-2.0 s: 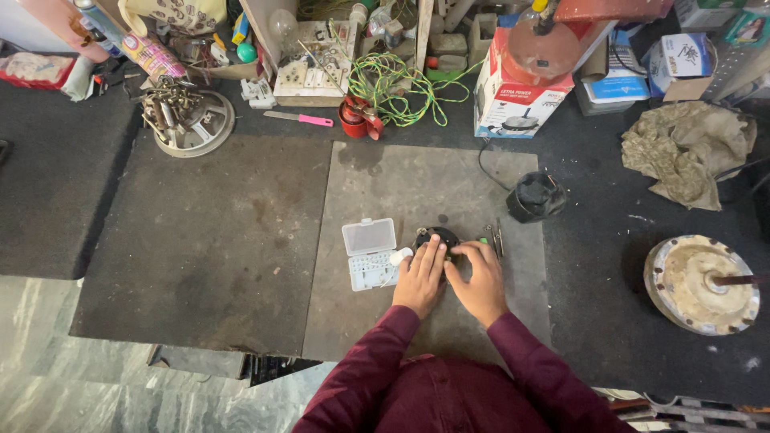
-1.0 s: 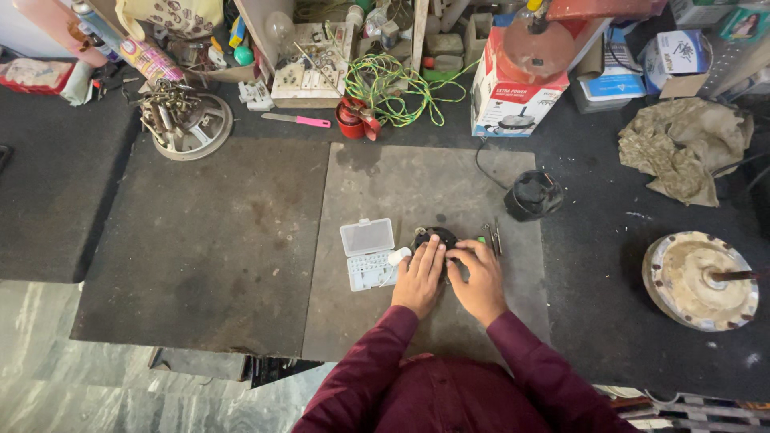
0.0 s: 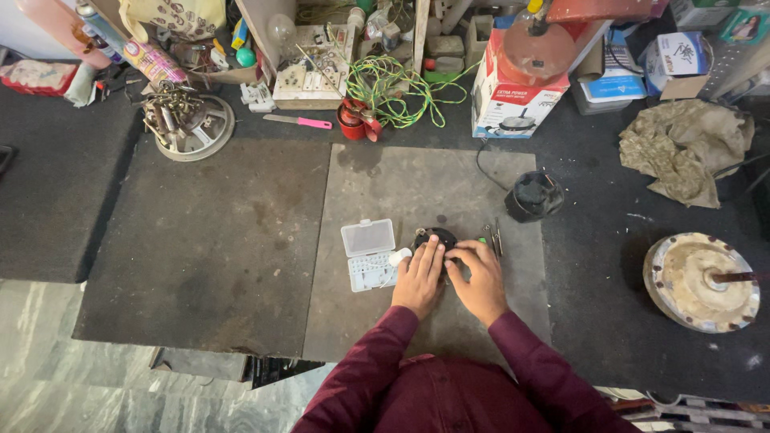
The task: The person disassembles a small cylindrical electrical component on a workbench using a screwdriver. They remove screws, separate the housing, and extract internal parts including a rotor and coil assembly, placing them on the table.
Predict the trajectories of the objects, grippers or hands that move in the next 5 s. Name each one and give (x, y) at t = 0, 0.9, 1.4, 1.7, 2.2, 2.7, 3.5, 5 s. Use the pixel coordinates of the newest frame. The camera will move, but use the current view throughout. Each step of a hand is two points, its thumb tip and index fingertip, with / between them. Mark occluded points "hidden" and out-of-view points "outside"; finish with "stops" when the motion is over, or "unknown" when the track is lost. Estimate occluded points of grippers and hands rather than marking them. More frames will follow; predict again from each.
stator with copper coils and metal flange: (421, 232) (421, 231) (421, 231) (421, 232) (421, 231) (420, 232) (420, 233) (439, 270)

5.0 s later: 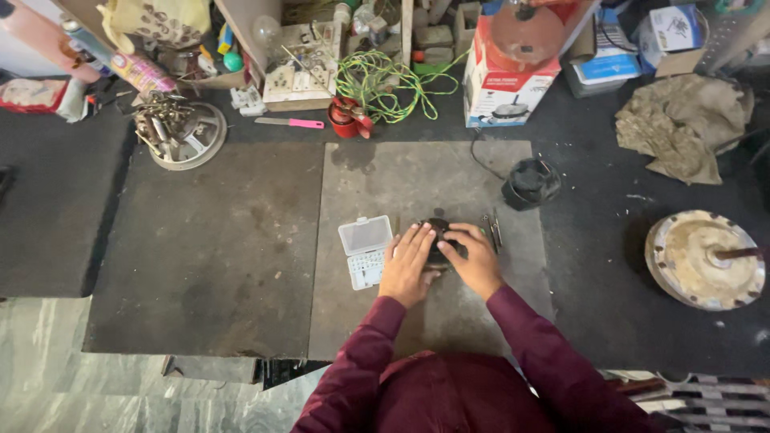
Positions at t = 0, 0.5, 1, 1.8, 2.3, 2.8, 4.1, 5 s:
clear plastic bit case: (366, 251) (373, 246) (374, 252) (317, 245) (308, 245) (300, 229) (308, 210) (308, 210)
white capacitor with wires: (397, 253) (397, 253) (397, 253) (381, 231) (361, 220) (371, 202) (388, 210) (388, 210)
left hand: (433, 275)/(431, 232) (360, 243)/(343, 219) (358, 248)/(338, 226) (300, 251)/(284, 250) (298, 253)/(290, 254) (288, 238)/(279, 232) (443, 251)/(422, 218) (453, 258)/(428, 219)
right hand: (443, 246)/(447, 236) (453, 236)/(458, 229) (444, 237)/(447, 230) (366, 246)/(366, 239) (359, 240)/(358, 224) (368, 213)/(369, 207) (450, 239)/(451, 223) (457, 236)/(458, 220)

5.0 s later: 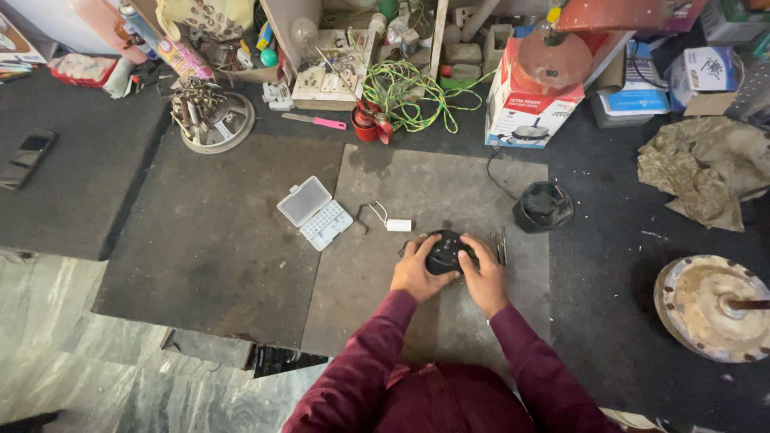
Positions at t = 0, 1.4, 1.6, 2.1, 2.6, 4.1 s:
black motor end cover: (446, 253) (430, 245) (429, 243) (424, 241) (422, 241) (435, 257)
stator with copper coils and metal flange: (443, 272) (416, 241) (415, 242) (408, 240) (406, 239) (413, 265)
long metal bolt: hidden (445, 264) (441, 266) (463, 255) (521, 248) (526, 251)
left hand: (456, 277)/(436, 235) (410, 231)/(403, 234) (408, 230)/(402, 235) (398, 230)/(398, 236) (397, 229)/(404, 236) (396, 255)/(397, 261)
right hand: (462, 255)/(465, 240) (445, 265)/(451, 253) (436, 272)/(439, 259) (463, 256)/(464, 247) (514, 247)/(519, 241) (424, 280)/(444, 235)

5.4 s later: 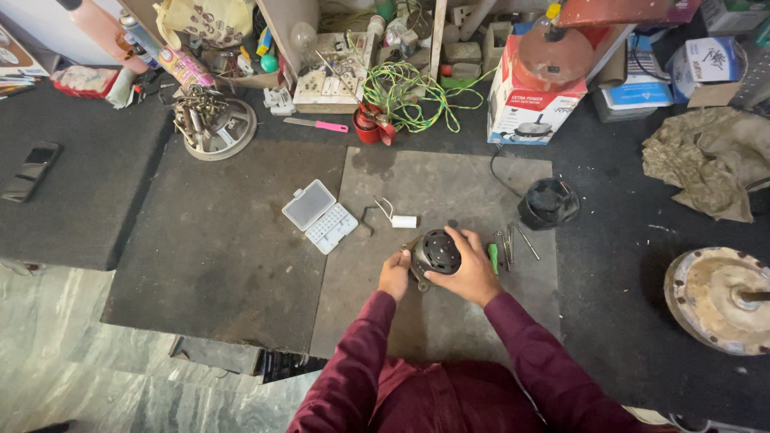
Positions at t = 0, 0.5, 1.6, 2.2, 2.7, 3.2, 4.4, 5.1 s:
black motor end cover: (439, 253) (457, 236) (468, 221) (462, 204) stops
left hand: (407, 251)/(415, 255) (403, 257)/(410, 260) (403, 256)/(408, 259) (402, 256)/(405, 253) (409, 257)/(413, 257) (407, 255)/(403, 258) (418, 265)/(410, 262) (416, 267)/(408, 264)
right hand: (429, 276)/(449, 227) (444, 256)/(472, 214) (493, 211)/(473, 226) (461, 238)/(468, 227) (445, 258)/(446, 255) (443, 260)/(446, 254) (440, 265)/(445, 255) (437, 263)/(442, 252)

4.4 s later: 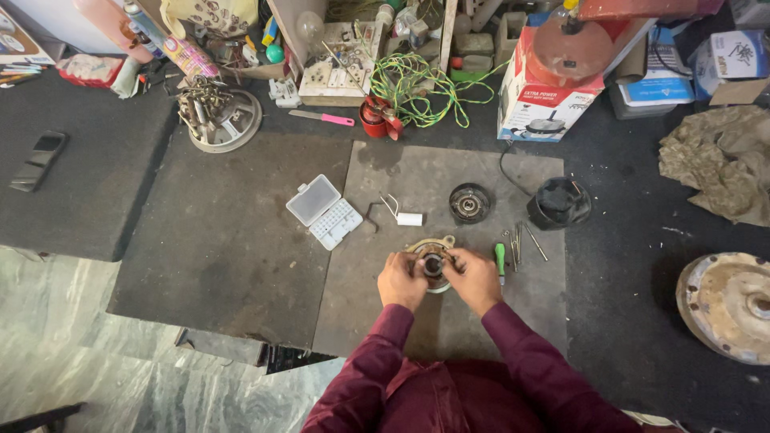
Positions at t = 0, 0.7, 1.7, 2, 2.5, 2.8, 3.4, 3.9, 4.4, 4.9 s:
stator with copper coils and metal flange: (433, 265) (431, 263) (440, 257) (446, 262) (457, 261) (463, 261) (462, 259) (461, 258) (467, 252) (469, 255)
black motor end cover: hidden hidden (424, 266) (433, 276) (441, 263) (446, 264) (448, 266) (444, 261) (440, 257) (422, 254)
left hand: (421, 262)/(414, 259) (419, 264)/(411, 261) (404, 253)/(411, 248) (427, 257)/(422, 241) (456, 271)/(432, 242) (459, 267)/(439, 240) (444, 245)/(439, 237) (446, 248)/(433, 237) (436, 245)/(423, 229) (399, 245)/(412, 236)
right hand: (444, 263)/(450, 253) (441, 261)/(446, 249) (453, 250)/(452, 245) (461, 252)/(453, 251) (477, 249)/(464, 248) (483, 243)/(464, 248) (477, 242)/(458, 249) (475, 240)/(460, 246) (488, 235)/(466, 236) (496, 237)/(473, 233)

